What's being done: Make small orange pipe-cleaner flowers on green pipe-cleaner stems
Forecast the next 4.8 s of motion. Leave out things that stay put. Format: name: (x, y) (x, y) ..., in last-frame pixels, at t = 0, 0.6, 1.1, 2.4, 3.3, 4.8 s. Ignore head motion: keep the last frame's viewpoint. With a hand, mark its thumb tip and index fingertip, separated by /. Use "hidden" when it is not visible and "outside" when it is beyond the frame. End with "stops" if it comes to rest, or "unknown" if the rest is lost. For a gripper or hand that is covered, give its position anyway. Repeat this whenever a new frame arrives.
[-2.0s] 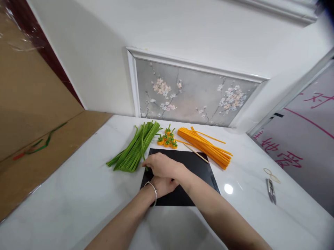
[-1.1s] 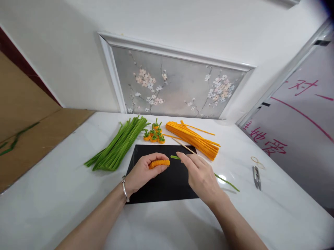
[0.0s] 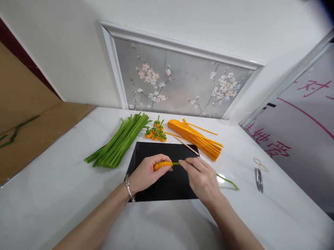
coiled orange pipe cleaner: (163, 165) (167, 169) (168, 163) (169, 166) (175, 162) (173, 162)
green pipe-cleaner stem: (208, 172) (206, 172) (204, 171) (201, 170) hidden (190, 164)
left hand: (171, 166)/(173, 165) (175, 172)/(180, 170) (169, 166)/(170, 162) (169, 169)/(171, 167) (167, 164)/(168, 161) (167, 164)/(168, 161)
right hand: (190, 164)/(179, 162) (186, 167)/(177, 167) (188, 164)/(180, 160) (186, 167)/(182, 167) (188, 164)/(186, 161) (191, 164)/(186, 164)

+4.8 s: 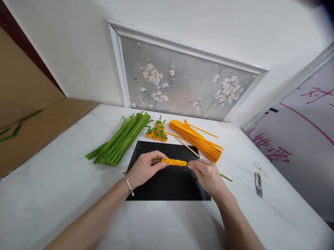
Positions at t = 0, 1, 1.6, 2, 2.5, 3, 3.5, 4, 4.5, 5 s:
coiled orange pipe cleaner: (174, 162) (175, 168) (175, 167) (174, 170) (176, 169) (173, 167) (170, 153) (174, 159) (175, 157) (169, 147)
green pipe-cleaner stem: (190, 165) (192, 171) (189, 170) (187, 168) (185, 170) (187, 170) (187, 161) (187, 163) (186, 165) (186, 153)
left hand: (167, 164)/(168, 161) (166, 168)/(170, 168) (171, 172)/(173, 159) (173, 173)/(177, 171) (176, 171)/(178, 169) (177, 168)/(178, 168) (163, 156)/(167, 152) (174, 174)/(178, 156) (173, 164)/(176, 152) (166, 154)/(169, 145)
right hand: (191, 165)/(187, 165) (186, 170)/(182, 166) (185, 169)/(181, 166) (185, 168)/(181, 165) (181, 172)/(179, 167) (178, 169)/(178, 168) (194, 173)/(184, 175) (190, 167)/(181, 160) (184, 174)/(175, 170) (186, 170)/(178, 170)

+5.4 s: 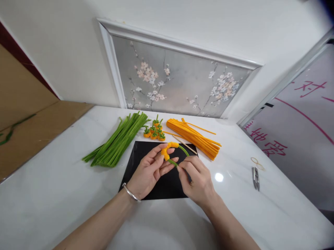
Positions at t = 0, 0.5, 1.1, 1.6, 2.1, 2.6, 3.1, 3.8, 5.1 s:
coiled orange pipe cleaner: (168, 147) (171, 148) (171, 155) (167, 152) (171, 153) (168, 154) (169, 154) (168, 153) (174, 169)
green pipe-cleaner stem: (185, 151) (187, 152) (187, 154) (185, 153) (189, 153) (186, 155) (187, 155) (185, 155) (181, 163)
left hand: (165, 155)/(167, 146) (169, 158)/(168, 152) (169, 161)/(174, 164) (166, 157)/(171, 155) (162, 152)/(175, 159) (168, 159)/(172, 160) (163, 153)/(172, 159) (167, 159)/(170, 159) (173, 171)/(177, 168)
right hand: (181, 168)/(178, 170) (178, 170)/(175, 174) (177, 175)/(177, 182) (176, 177)/(178, 184) (180, 175)/(178, 180) (177, 177)/(177, 184) (178, 177)/(178, 183) (177, 176)/(176, 182) (188, 170)/(192, 177)

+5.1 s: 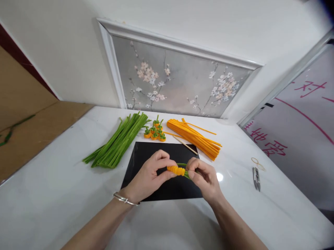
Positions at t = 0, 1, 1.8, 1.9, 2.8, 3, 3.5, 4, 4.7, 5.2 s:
coiled orange pipe cleaner: (175, 170) (173, 167) (176, 169) (175, 169) (175, 163) (175, 165) (174, 160) (174, 170) (178, 169) (178, 177)
green pipe-cleaner stem: (182, 165) (181, 175) (180, 175) (179, 176) (178, 176) (178, 179) (178, 177) (176, 180) (192, 177) (184, 164)
left hand: (174, 172)/(178, 170) (176, 172)/(177, 159) (174, 170)/(180, 170) (174, 170)/(180, 171) (173, 166)/(175, 161) (173, 169)/(178, 165) (172, 162)/(174, 158) (174, 171)/(178, 168) (174, 170)/(175, 167) (174, 176)/(182, 169)
right hand: (189, 172)/(194, 179) (186, 166)/(186, 168) (191, 167)/(185, 170) (190, 167)/(183, 171) (187, 168)/(190, 169) (185, 172)/(186, 169) (185, 166)/(186, 167) (184, 173)/(183, 173) (191, 170)/(190, 171) (195, 176)/(191, 180)

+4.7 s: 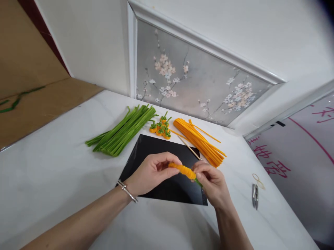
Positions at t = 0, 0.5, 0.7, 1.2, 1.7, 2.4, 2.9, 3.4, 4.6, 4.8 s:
coiled orange pipe cleaner: (183, 170) (183, 178) (183, 180) (180, 173) (184, 175) stops
green pipe-cleaner stem: (197, 181) (190, 166) (191, 166) (193, 158) (192, 158) (190, 166) (186, 180) (186, 186) (187, 183) (186, 182)
left hand: (180, 170)/(181, 168) (178, 176)/(188, 171) (176, 173)/(188, 175) (174, 173)/(185, 158) (180, 173)/(184, 166) (178, 176)/(184, 174) (181, 172)/(183, 172) (181, 170)/(182, 171) (177, 175)/(180, 176) (177, 172)/(180, 174)
right hand: (196, 173)/(194, 174) (199, 181)/(196, 184) (201, 182)/(194, 186) (201, 187)/(190, 190) (202, 178)/(195, 179) (200, 174)/(196, 173) (197, 179)/(195, 183) (195, 179)/(191, 177) (194, 179)/(188, 179) (194, 179)/(189, 180)

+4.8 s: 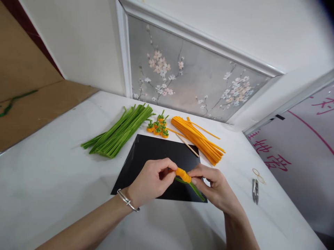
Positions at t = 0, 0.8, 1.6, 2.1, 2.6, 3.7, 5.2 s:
coiled orange pipe cleaner: (182, 174) (183, 176) (182, 174) (182, 170) (184, 172) (185, 171) (175, 167)
green pipe-cleaner stem: (184, 182) (184, 185) (186, 181) (182, 177) (184, 178) (184, 183) (190, 171)
left hand: (174, 172)/(177, 174) (177, 176)/(178, 178) (180, 177)/(180, 177) (175, 171)/(178, 171) (177, 173)/(179, 173) (178, 174)/(180, 173) (177, 170)/(168, 170)
right hand: (192, 178)/(186, 180) (193, 177)/(189, 175) (186, 175)/(183, 177) (193, 174)/(191, 175) (194, 172)/(194, 176) (196, 173)/(191, 175) (199, 163)/(190, 156)

